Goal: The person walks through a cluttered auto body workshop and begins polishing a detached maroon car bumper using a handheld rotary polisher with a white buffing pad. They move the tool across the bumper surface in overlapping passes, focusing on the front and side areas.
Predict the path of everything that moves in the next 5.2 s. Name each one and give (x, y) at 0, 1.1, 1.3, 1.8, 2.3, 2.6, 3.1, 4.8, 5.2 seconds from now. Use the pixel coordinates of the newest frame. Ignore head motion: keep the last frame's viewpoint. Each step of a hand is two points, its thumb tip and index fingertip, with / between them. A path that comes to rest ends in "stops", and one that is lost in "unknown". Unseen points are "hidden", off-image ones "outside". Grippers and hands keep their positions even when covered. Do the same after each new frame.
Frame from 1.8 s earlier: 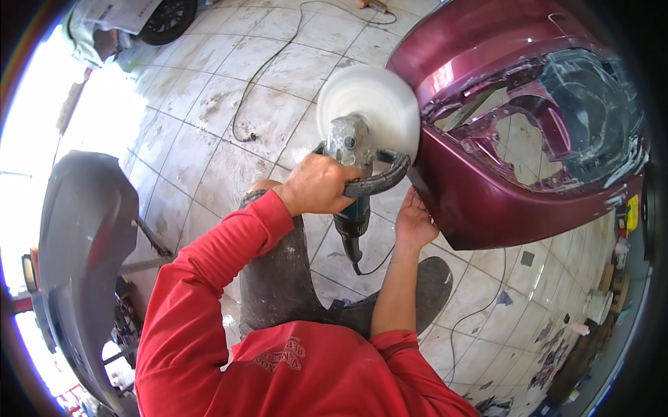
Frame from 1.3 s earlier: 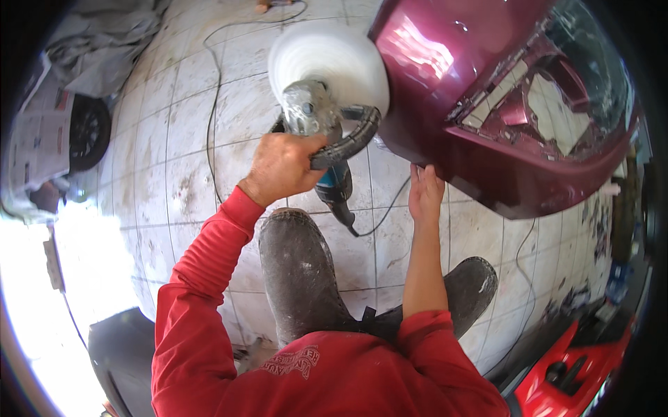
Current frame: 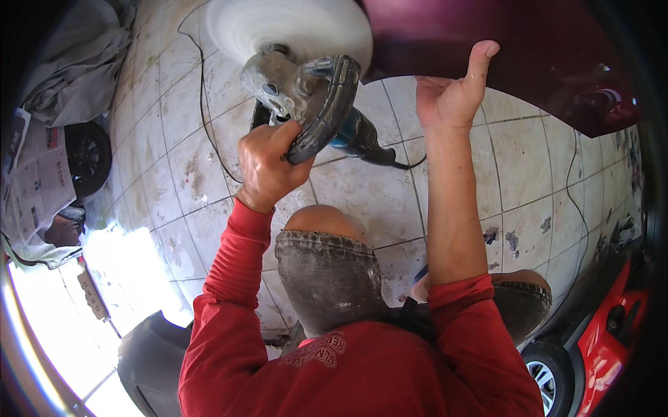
rotary polisher with white buffing pad: (287, 83) (293, 101) (302, 105) (282, 93) (306, 101) (256, 47) (278, 80) (290, 65) (262, 32)
left hand: (308, 145)/(302, 131) (322, 157)/(313, 149) (327, 165)/(321, 156) (317, 148)/(307, 136) (327, 155)/(319, 146) (289, 101)/(277, 88) (297, 140)/(289, 128) (296, 153)/(298, 140) (283, 112)/(279, 96)
right hand: (499, 50)/(461, 22) (503, 36)/(468, 10) (493, 28)/(459, 6) (502, 44)/(466, 20) (511, 54)/(474, 27) (518, 64)/(483, 33) (521, 66)/(483, 33) (500, 68)/(464, 40) (503, 66)/(468, 38)

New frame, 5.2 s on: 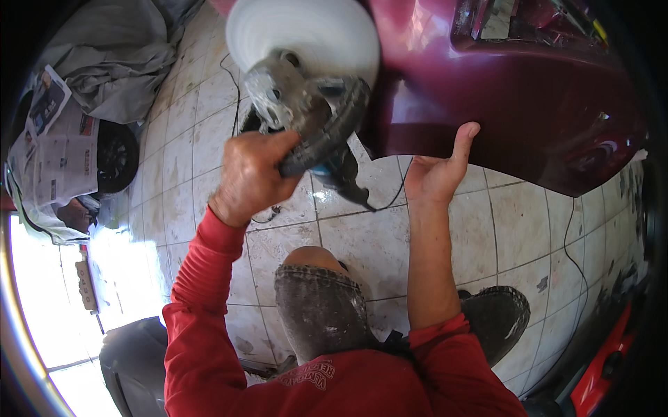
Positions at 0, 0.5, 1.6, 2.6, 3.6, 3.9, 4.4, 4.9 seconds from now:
rotary polisher with white buffing pad: (289, 96) (316, 138) (303, 129) (307, 134) (319, 134) (349, 136) (338, 175) (346, 190)
left hand: (296, 160)/(295, 147) (307, 207)/(313, 194) (304, 187)/(304, 174) (303, 184)/(301, 170) (324, 206)/(324, 186) (351, 228)/(353, 206) (362, 241)/(358, 223) (374, 250)/(368, 235)
right hand: (478, 126)/(454, 104) (485, 125)/(462, 102) (495, 126)/(470, 102) (489, 126)/(467, 102) (474, 147)/(461, 119) (432, 171)/(430, 148) (489, 150)/(436, 130) (477, 137)/(450, 118)

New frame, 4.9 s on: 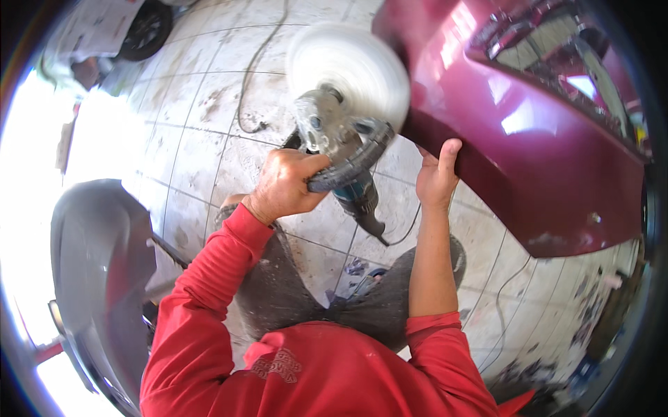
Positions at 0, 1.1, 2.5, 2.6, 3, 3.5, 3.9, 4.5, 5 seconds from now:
rotary polisher with white buffing pad: (328, 123) (315, 114) (321, 120) (325, 121) (323, 61) (321, 91) (326, 73) (332, 80) (328, 36)
left hand: (326, 181)/(327, 166) (310, 156)/(307, 149) (310, 163)/(309, 155) (311, 163)/(311, 155) (315, 104)/(315, 93) (307, 136)/(309, 126) (312, 115)/(312, 105) (308, 128)/(312, 119) (310, 79)/(314, 68)
right hand: (457, 140)/(446, 118) (494, 151)/(479, 117) (493, 155)/(479, 124) (495, 158)/(480, 125) (487, 159)/(468, 125) (485, 159)/(463, 123) (481, 156)/(459, 123) (476, 153)/(455, 121) (473, 152)/(449, 120)

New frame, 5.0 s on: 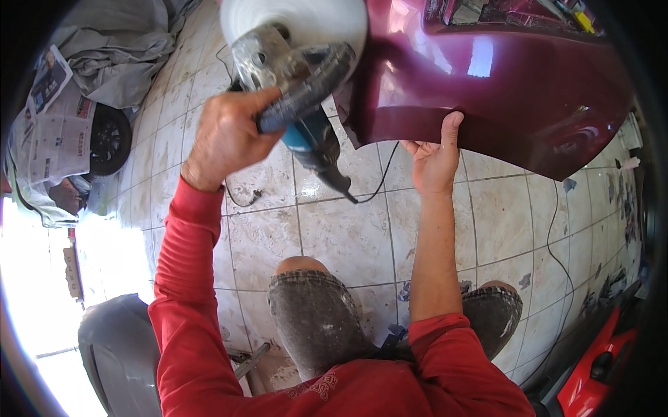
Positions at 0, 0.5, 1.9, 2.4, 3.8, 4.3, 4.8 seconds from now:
rotary polisher with white buffing pad: (276, 68) (311, 119) (376, 185) (384, 181) (392, 181) (417, 191) (473, 210)
left hand: (277, 118)/(277, 105) (310, 183)/(311, 170) (398, 241)/(395, 220) (412, 226)/(403, 212) (412, 234)/(410, 218) (434, 247)/(430, 240) (475, 279)/(478, 272)
right hand: (463, 115)/(425, 100) (468, 115)/(432, 100) (550, 146)/(513, 118) (552, 148)/(516, 118) (562, 157)/(523, 123) (565, 161)/(530, 127) (560, 158)/(529, 133)

